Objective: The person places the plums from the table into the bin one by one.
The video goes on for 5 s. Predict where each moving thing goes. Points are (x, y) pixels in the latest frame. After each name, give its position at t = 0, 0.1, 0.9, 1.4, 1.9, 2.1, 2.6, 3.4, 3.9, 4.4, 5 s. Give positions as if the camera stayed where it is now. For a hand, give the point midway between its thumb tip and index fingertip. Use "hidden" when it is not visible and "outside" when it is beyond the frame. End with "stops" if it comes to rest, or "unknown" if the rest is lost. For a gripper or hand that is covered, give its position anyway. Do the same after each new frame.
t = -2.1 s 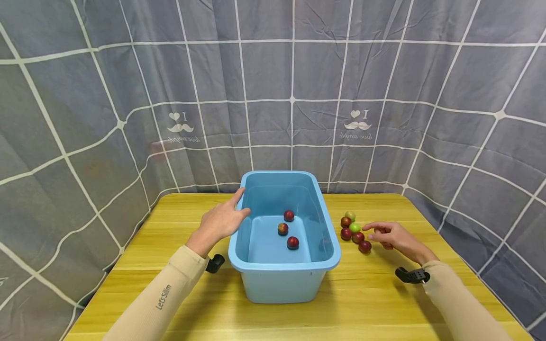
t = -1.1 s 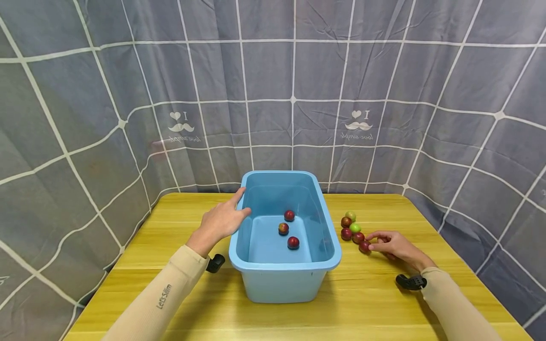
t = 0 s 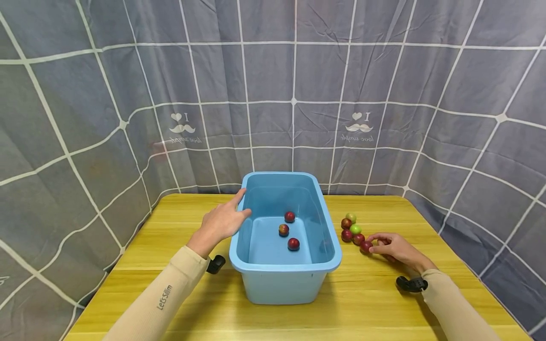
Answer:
dark red plum: (366, 247) (366, 246) (361, 226) (354, 210) (342, 197) (335, 192) (316, 187) (286, 192) (276, 201) (276, 227) (276, 227)
right hand: (366, 247) (367, 246) (362, 226) (355, 212) (343, 198) (336, 193) (315, 187) (285, 192) (275, 202) (281, 196) (310, 192)

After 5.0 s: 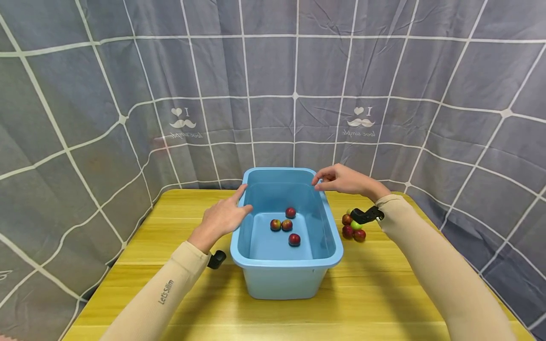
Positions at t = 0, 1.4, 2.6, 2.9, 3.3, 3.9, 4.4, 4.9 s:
right hand: (312, 188) (358, 205) (363, 228) stops

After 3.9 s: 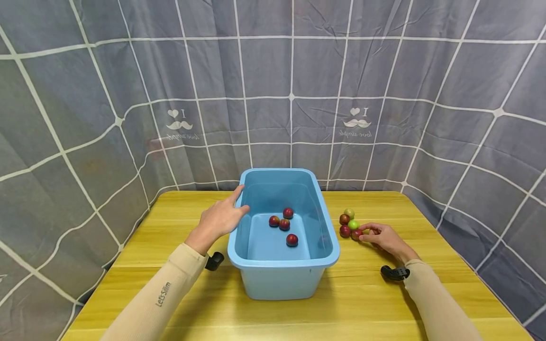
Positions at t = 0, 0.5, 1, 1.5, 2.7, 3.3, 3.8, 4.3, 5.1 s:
red plum with green patch: (357, 235) (357, 235) (358, 229) (357, 215) (337, 193) (318, 189) (300, 192) (287, 199) (270, 239)
right hand: (358, 234) (358, 234) (359, 230) (358, 216) (339, 193) (318, 188) (298, 192) (284, 199) (272, 202)

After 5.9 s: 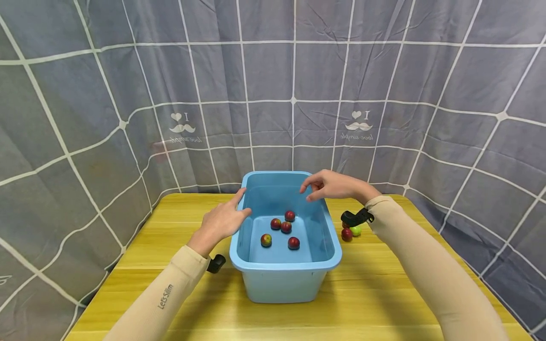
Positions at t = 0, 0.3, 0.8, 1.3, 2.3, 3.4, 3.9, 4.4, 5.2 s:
right hand: (301, 197) (314, 192) (336, 188) (348, 194) (359, 217) (356, 227) stops

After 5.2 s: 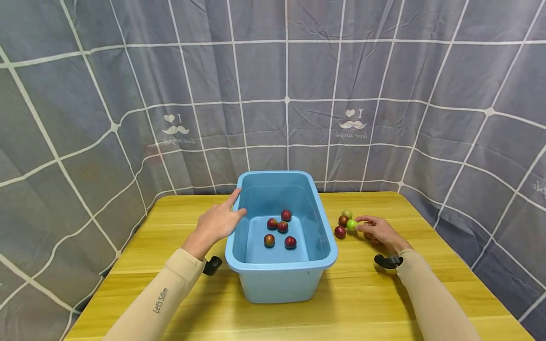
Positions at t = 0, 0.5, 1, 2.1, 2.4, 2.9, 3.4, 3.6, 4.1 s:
bright green plum: (352, 224) (353, 223) (355, 216) (344, 195) (337, 190) (319, 184) (300, 182) (294, 185) (281, 191)
right hand: (352, 225) (354, 222) (355, 216) (344, 195) (337, 190) (318, 184) (298, 183) (292, 185) (278, 192)

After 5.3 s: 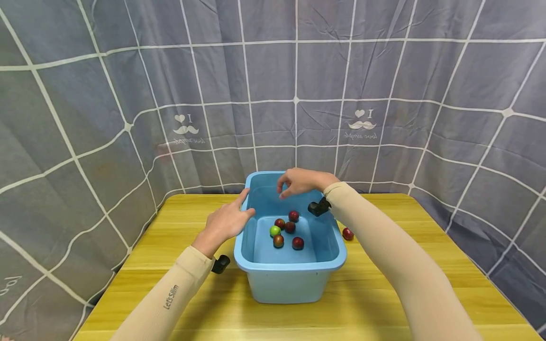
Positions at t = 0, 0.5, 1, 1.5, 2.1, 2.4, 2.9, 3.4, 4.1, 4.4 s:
right hand: (276, 198) (297, 195) (323, 190) (343, 189) (353, 200) (356, 204) (356, 210) stops

